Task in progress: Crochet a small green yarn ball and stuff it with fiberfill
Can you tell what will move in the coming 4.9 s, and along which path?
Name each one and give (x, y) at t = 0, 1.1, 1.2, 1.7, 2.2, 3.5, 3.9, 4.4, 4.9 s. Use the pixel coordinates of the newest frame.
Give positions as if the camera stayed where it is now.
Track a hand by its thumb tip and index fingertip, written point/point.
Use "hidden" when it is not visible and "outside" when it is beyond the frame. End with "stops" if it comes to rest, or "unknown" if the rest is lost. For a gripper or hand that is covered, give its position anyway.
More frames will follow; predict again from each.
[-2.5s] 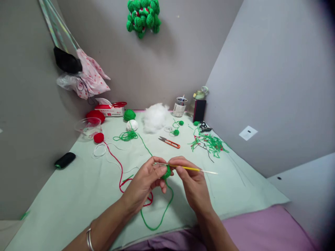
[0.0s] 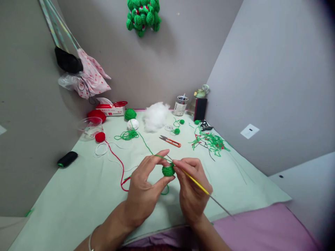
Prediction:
yellow-handled crochet hook: (198, 184) (205, 178) (206, 173) (210, 179) (209, 166) (198, 225) (212, 196) (205, 171) (210, 178)
small green crocheted ball in progress: (168, 170) (171, 174) (171, 175) (171, 176) (170, 180) (169, 180) (169, 182) (170, 186) (165, 180)
left hand: (170, 173)/(169, 164) (176, 180)/(168, 150) (176, 182)/(171, 154) (177, 183)/(171, 153) (173, 184)/(176, 163) (174, 184)/(170, 177) (173, 185)/(168, 157) (175, 191)/(176, 165) (168, 179)/(171, 166)
right hand: (176, 165)/(173, 160) (186, 170)/(181, 168) (190, 169)/(184, 167) (191, 172)/(188, 172) (194, 170)/(187, 172) (176, 190)/(169, 186) (185, 185)/(179, 181) (194, 171)/(188, 177) (194, 173)/(187, 174)

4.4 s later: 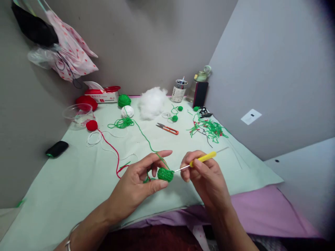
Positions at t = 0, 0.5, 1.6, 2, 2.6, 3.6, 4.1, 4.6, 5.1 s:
yellow-handled crochet hook: (205, 158) (210, 166) (203, 158) (205, 163) (201, 164) (205, 162) (209, 196) (209, 188) (209, 179)
small green crocheted ball in progress: (165, 175) (161, 169) (165, 179) (164, 179) (164, 181) (164, 179) (164, 173) (166, 173) (161, 177)
left hand: (170, 180)/(172, 153) (163, 169)/(167, 154) (165, 183)/(175, 171) (164, 183)/(169, 180) (162, 182)/(173, 182) (162, 181)/(171, 181) (170, 178)/(169, 157) (169, 173)/(168, 154) (167, 180)/(169, 156)
right hand: (192, 159)/(185, 165) (192, 161)/(185, 162) (188, 166)/(178, 171) (185, 169)/(177, 175) (182, 173)/(175, 181) (185, 169)/(177, 174) (178, 180)/(168, 179) unknown

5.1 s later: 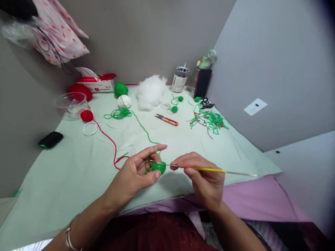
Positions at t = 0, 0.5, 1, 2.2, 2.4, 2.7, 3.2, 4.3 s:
yellow-handled crochet hook: (209, 170) (203, 167) (200, 164) (204, 174) (200, 161) (199, 155) (194, 193) (207, 167)
small green crocheted ball in progress: (159, 167) (157, 178) (156, 178) (163, 172) (163, 172) (162, 174) (160, 167) (161, 167)
left hand: (165, 170)/(167, 147) (158, 181)/(172, 162) (156, 180)/(170, 162) (171, 182)/(171, 156) (169, 180)/(171, 157) (167, 181)/(171, 160) (164, 171)/(168, 153) (170, 170)/(169, 149)
right hand: (184, 168)/(177, 167) (185, 171)/(178, 170) (185, 166)/(180, 167) (180, 168)/(172, 168) (184, 163)/(176, 164) (184, 160)/(174, 163) (171, 175)/(159, 174) (186, 166)/(180, 164)

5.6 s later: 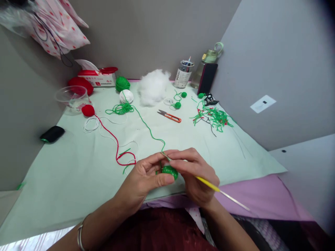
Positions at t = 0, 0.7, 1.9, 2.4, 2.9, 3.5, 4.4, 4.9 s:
yellow-handled crochet hook: (208, 184) (201, 157) (209, 166) (191, 196) (213, 164) (210, 168) (215, 183) (216, 172)
small green crocheted ball in progress: (169, 173) (170, 164) (162, 165) (161, 159) (160, 165) (167, 169) (165, 166) (164, 166)
left hand: (179, 177)/(177, 154) (177, 170)/(173, 140) (170, 169)/(171, 146) (168, 162)/(166, 142) (167, 166)/(168, 145) (177, 179)/(175, 147) (176, 172)/(172, 149) (169, 167)/(168, 143)
right hand: (179, 168)/(173, 164) (182, 153)/(176, 154) (181, 164)/(170, 166) (173, 165)/(162, 164) (189, 160)/(181, 158) (185, 164)/(176, 163) (178, 173)/(167, 170) (187, 166)/(178, 162)

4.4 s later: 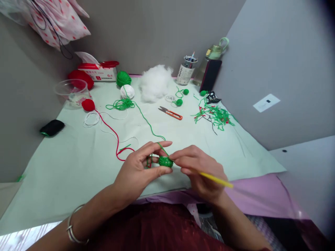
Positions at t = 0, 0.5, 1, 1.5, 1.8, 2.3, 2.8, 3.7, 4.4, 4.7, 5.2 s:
yellow-handled crochet hook: (217, 180) (219, 169) (207, 148) (209, 156) (212, 167) (207, 152) (210, 152) hidden (208, 178) (186, 202) (194, 186)
small green crocheted ball in progress: (166, 162) (164, 162) (162, 166) (167, 168) (166, 165) (165, 166) (164, 165) (163, 162) (160, 159) (162, 159) (169, 165)
left hand: (176, 168)/(173, 145) (170, 162)/(170, 139) (163, 159)/(176, 151) (174, 175)/(176, 147) (176, 174)/(173, 142) (173, 177)/(173, 143) (169, 172)/(174, 145) (164, 164)/(164, 147) (160, 164)/(167, 147) (163, 163)/(163, 140) (174, 165)/(174, 145)
right hand: (179, 169)/(168, 166) (188, 162)/(179, 158) (194, 150)/(187, 155) (193, 158)/(185, 160) (183, 164)/(175, 162) (186, 157)/(178, 159) (188, 158)/(180, 161) unknown

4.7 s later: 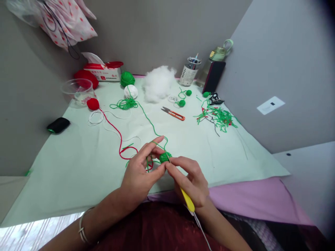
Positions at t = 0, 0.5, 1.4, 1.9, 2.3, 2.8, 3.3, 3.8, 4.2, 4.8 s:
yellow-handled crochet hook: (188, 200) (196, 185) (209, 159) (202, 156) (189, 138) (187, 128) (178, 122) (176, 124) (172, 132) (182, 136)
small green crocheted ball in progress: (165, 158) (171, 163) (171, 161) (162, 154) (159, 148) (159, 140) (155, 134) (152, 137) (149, 139) (158, 146)
left hand: (165, 162)/(165, 139) (177, 163)/(176, 144) (171, 166)/(177, 143) (163, 160)/(171, 129) (158, 152)/(171, 128) (162, 145)/(169, 134) (160, 138)/(166, 128) (159, 135)/(167, 128) (160, 147)/(166, 131) (162, 144)/(167, 128)

